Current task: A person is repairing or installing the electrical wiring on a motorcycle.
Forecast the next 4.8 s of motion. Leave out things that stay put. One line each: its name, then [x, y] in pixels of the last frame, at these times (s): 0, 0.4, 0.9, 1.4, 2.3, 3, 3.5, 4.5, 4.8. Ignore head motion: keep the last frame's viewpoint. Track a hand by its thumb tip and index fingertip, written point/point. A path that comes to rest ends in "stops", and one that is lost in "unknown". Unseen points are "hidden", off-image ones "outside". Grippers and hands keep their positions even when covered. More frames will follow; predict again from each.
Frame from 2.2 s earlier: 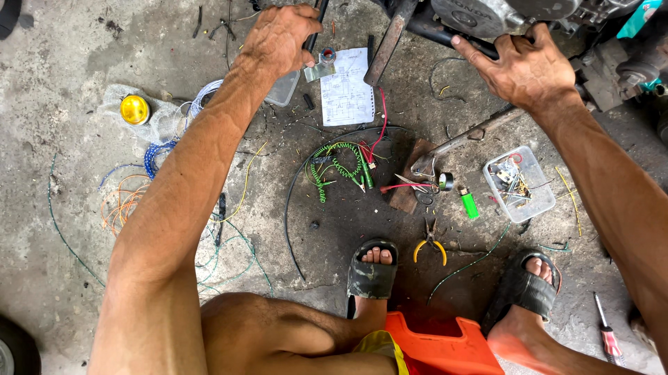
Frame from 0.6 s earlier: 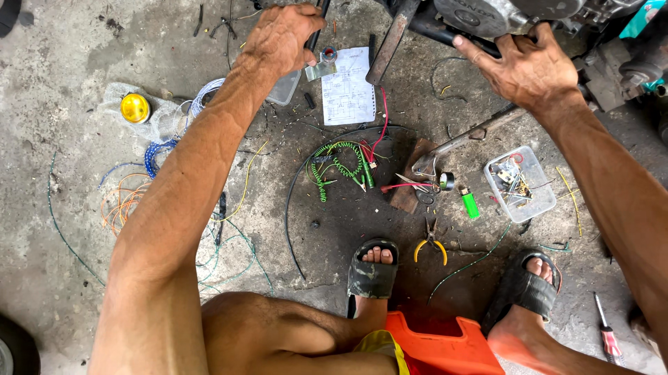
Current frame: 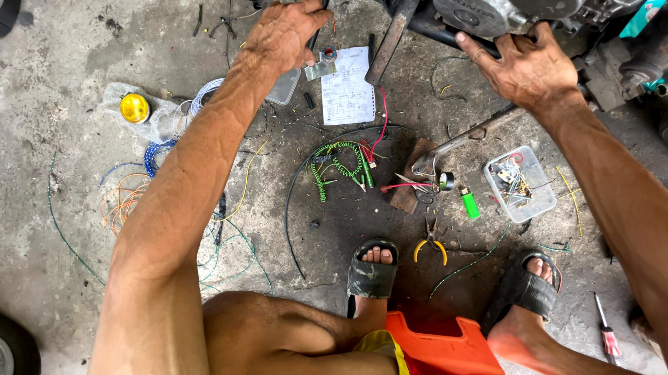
left hand: [309, 64]/[328, 14] [309, 63]/[330, 12] [305, 61]/outside [307, 61]/outside [309, 63]/outside [310, 62]/outside [305, 57]/outside [311, 64]/[329, 3] [314, 60]/[325, 15]

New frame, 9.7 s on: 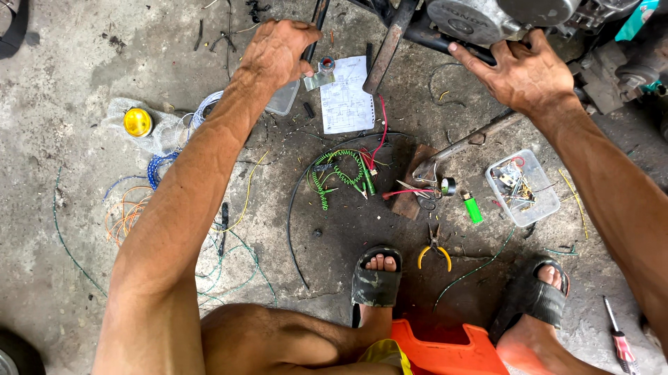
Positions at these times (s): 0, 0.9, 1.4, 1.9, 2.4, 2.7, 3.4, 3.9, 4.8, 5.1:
right hand: [499, 65]/[455, 47] [489, 71]/[455, 42] [488, 66]/[456, 41] [488, 64]/[459, 39] [473, 61]/[493, 34] [471, 61]/[496, 43] [467, 60]/[502, 60] [468, 68]/[512, 80] [476, 63]/[498, 63] [479, 60]/[499, 63]

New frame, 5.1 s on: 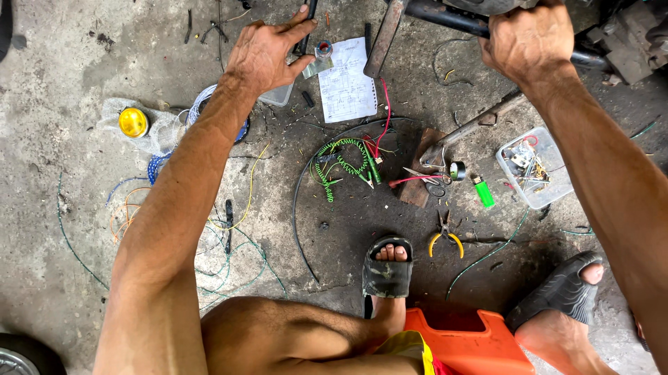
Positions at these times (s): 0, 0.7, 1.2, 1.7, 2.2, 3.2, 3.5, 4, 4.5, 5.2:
right hand: [486, 36]/[508, 38] [471, 39]/[510, 37] stops

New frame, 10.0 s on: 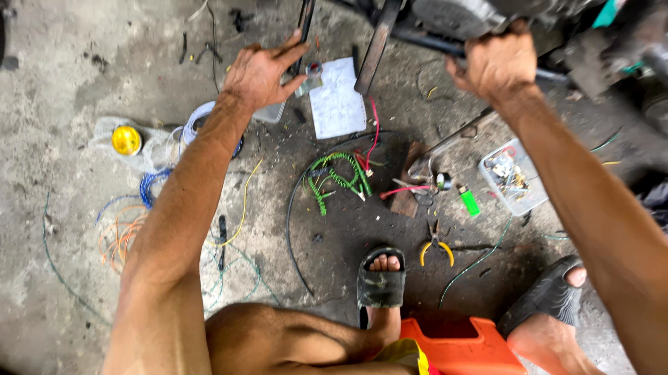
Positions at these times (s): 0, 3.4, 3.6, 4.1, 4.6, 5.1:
left hand: [304, 77]/[306, 41] [290, 88]/[283, 68] [293, 88]/[277, 72] [289, 108]/[276, 90] [281, 94]/[257, 67] [279, 111]/[250, 90]

